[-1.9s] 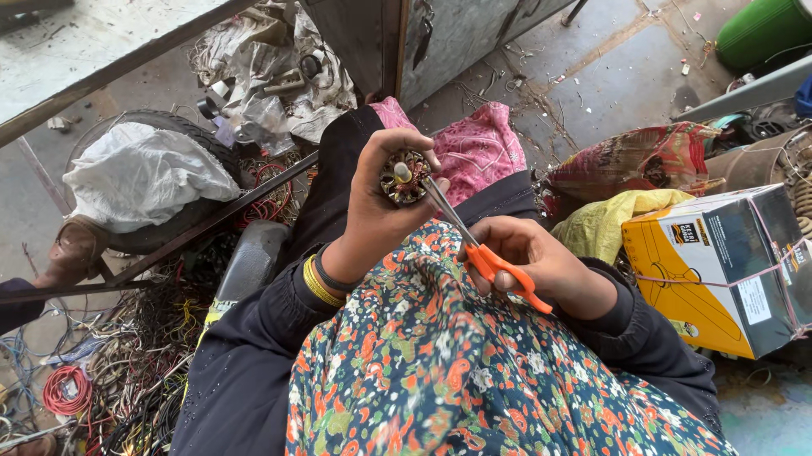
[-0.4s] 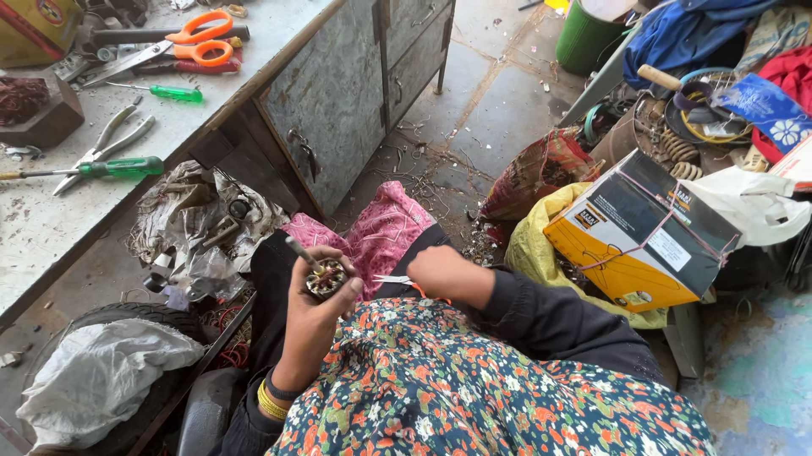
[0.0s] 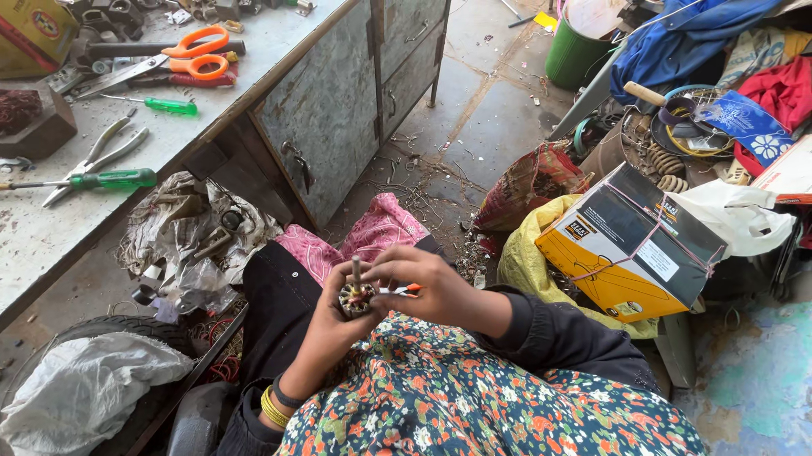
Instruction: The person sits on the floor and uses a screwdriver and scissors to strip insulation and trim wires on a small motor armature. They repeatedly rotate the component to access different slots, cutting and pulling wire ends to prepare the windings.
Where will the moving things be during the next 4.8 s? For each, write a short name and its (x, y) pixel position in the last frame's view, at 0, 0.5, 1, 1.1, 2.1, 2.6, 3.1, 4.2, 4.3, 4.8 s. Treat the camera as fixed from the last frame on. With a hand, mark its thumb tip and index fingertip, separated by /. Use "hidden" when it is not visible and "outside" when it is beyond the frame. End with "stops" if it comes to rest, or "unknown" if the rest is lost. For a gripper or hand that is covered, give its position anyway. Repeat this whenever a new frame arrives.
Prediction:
small motor armature: (357, 296) (360, 300) (365, 301) (363, 301) (358, 299) (357, 277) (354, 288) (338, 276) (333, 288) (350, 309)
left hand: (383, 309)/(367, 266) (387, 312)/(370, 269) (392, 316)/(368, 267) (392, 315)/(367, 266) (386, 308)/(375, 271) (370, 298)/(351, 255) (377, 303)/(365, 268) (371, 280)/(345, 257) (368, 283)/(340, 264) (368, 305)/(351, 271)
right hand: (379, 303)/(364, 276) (378, 305)/(371, 290) (381, 307)/(378, 292) (381, 306)/(377, 292) (375, 302)/(371, 290) (369, 303)/(367, 273) (373, 305)/(361, 275) (371, 283)/(353, 264) (363, 292)/(345, 274) (369, 305)/(356, 290)

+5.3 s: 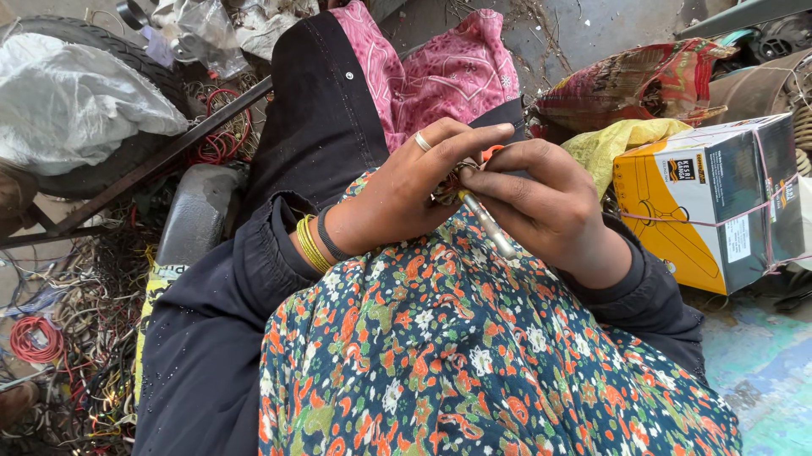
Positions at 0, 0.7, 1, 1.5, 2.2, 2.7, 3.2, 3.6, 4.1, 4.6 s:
small motor armature: (454, 187) (459, 168) (449, 169) (436, 176) (439, 166) (452, 168) (447, 173) (440, 158) (432, 149) (428, 140)
left hand: (468, 191)/(504, 126) (465, 183)/(501, 96) (459, 186)/(490, 98) (464, 195)/(471, 110) (461, 194)/(475, 110) (466, 183)/(489, 103) (475, 204)/(470, 157) (459, 181)/(456, 156) (452, 168)/(446, 143) (450, 146)/(449, 146)
right hand: (477, 197)/(470, 174) (477, 187)/(490, 165) (471, 187)/(471, 155) (467, 192)/(470, 173) (465, 187)/(465, 168) (474, 182)/(476, 157) (484, 180)/(481, 168) (485, 171)/(486, 154) (480, 171)/(480, 140) (485, 182)/(475, 150)

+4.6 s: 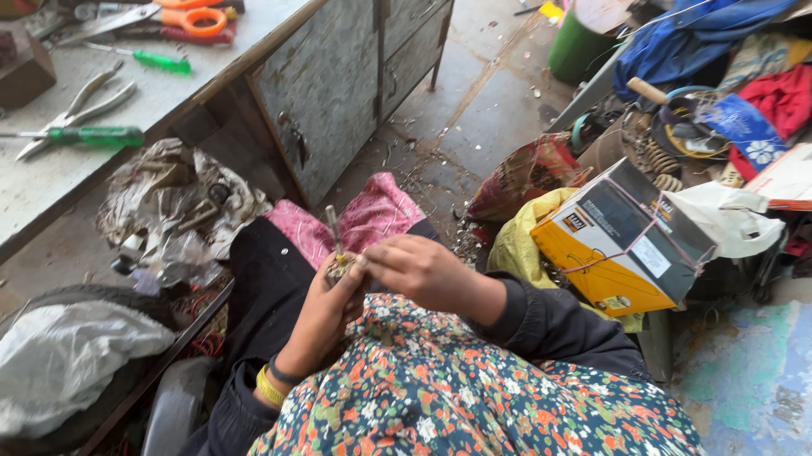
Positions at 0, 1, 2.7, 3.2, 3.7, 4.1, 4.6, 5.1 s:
small motor armature: (340, 269) (347, 267) (281, 234) (298, 243) (322, 250) (319, 250) (349, 279) (342, 257)
left hand: (357, 266)/(360, 266) (375, 280)/(358, 253) (313, 239)/(301, 224) (327, 248)/(321, 227) (340, 261)/(344, 249) (345, 259)/(341, 237) (373, 298)/(364, 264) (371, 275)/(359, 247)
right hand: (386, 284)/(367, 264) (378, 278)/(369, 262) (360, 78)/(318, 88) (347, 254)/(315, 230) (367, 260)/(341, 245) (368, 264)/(352, 246) (380, 285)/(380, 280) (376, 277)/(367, 253)

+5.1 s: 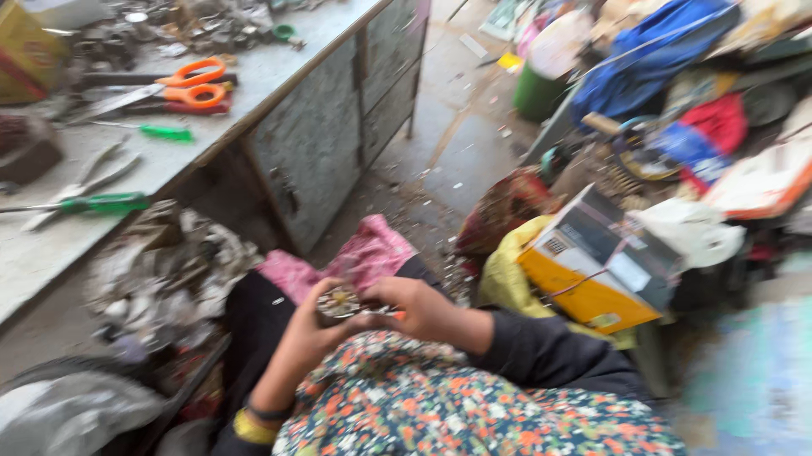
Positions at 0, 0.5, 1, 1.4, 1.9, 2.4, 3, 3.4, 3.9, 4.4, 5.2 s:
small motor armature: (339, 304) (349, 304) (336, 285) (339, 256) (347, 280) (322, 283) (325, 279) (296, 274) (289, 273) (328, 260) (324, 294)
bunch of copper wire strands: hidden hidden hidden hidden hidden hidden hidden hidden (342, 284) (381, 267) (382, 298)
left hand: (368, 319)/(354, 293) (361, 314)/(362, 299) (366, 308)/(352, 262) (355, 261)/(360, 250) (364, 282)/(366, 277) (356, 297)/(340, 262) (362, 302)/(336, 250) (296, 286)/(317, 257) (259, 248)/(306, 266) (309, 258)/(341, 234) (357, 320)/(362, 262)
right hand: (372, 320)/(362, 298) (389, 318)/(371, 303) (385, 287)/(379, 302) (385, 279)/(374, 256) (384, 298)/(379, 284) (397, 261)/(396, 235) (358, 291)/(346, 264) (349, 287)/(345, 282) (350, 300)/(351, 291) (378, 279)/(375, 273) (403, 300)/(394, 291)

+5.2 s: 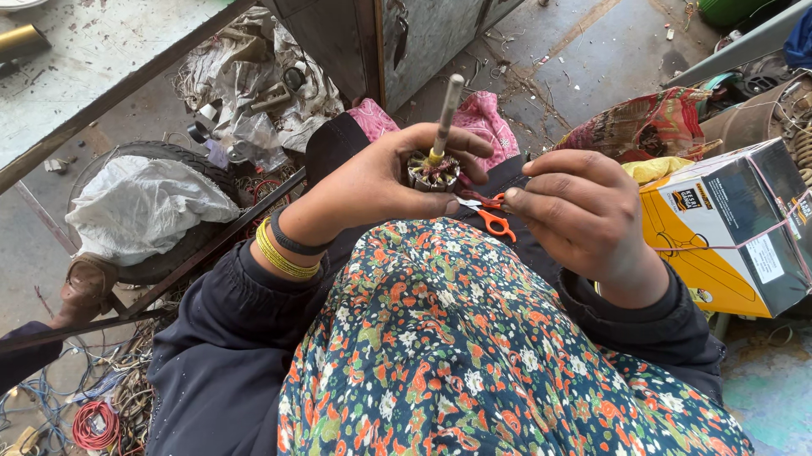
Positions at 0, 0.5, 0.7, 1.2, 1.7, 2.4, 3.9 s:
small motor armature: (433, 171) (408, 147) (393, 121) (426, 157) (429, 158) (440, 168) (423, 152)
bunch of copper wire strands: (492, 199) (532, 166) (543, 142) (500, 140) (472, 185) hidden hidden
left hand: (459, 213)/(489, 149) (426, 182)/(452, 133) (416, 123)/(421, 92) (452, 154)/(461, 136) (456, 151)/(461, 148) (476, 187)/(475, 175) (453, 168)/(447, 158)
right hand: (513, 210)/(512, 196) (563, 183)/(576, 171) (567, 161)/(587, 154) (516, 163)/(533, 162) (469, 187)/(481, 189) (500, 166)/(486, 144) (467, 205)/(457, 190)

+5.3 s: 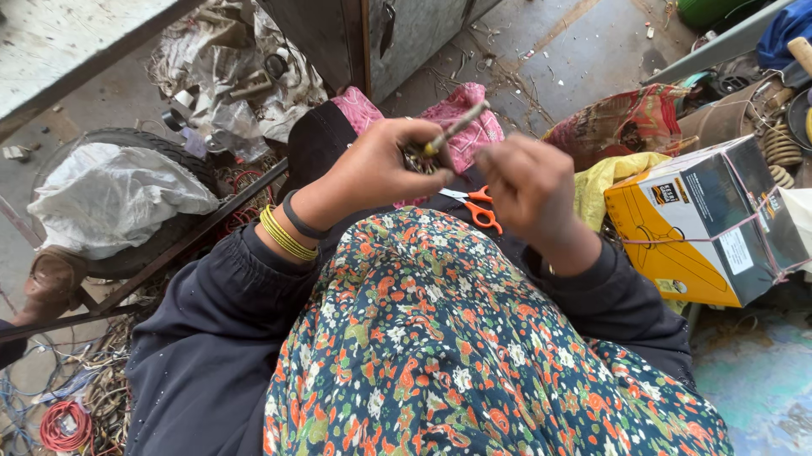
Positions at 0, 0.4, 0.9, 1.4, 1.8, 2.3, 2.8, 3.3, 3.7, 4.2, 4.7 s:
small motor armature: (422, 155) (419, 149) (407, 138) (427, 163) (193, 53) outside outside outside (178, 36) (286, 65) (284, 54)
bunch of copper wire strands: hidden hidden hidden hidden (469, 146) outside hidden hidden hidden hidden hidden
left hand: (444, 175)/(442, 167) (442, 171)/(438, 159) (441, 151)/(436, 146) (444, 179)/(441, 156) (257, 66)/(229, 52) outside outside outside outside (227, 54)/outside (209, 51)/(296, 23)
right hand: (478, 170)/(475, 163) (470, 172)/(471, 168) (461, 167)/(464, 139) (460, 171)/(446, 163) (470, 160)/(467, 152) outside outside (461, 232)/(457, 214) (467, 231)/(466, 208) (458, 196)/(457, 171) (475, 229)/(469, 210)

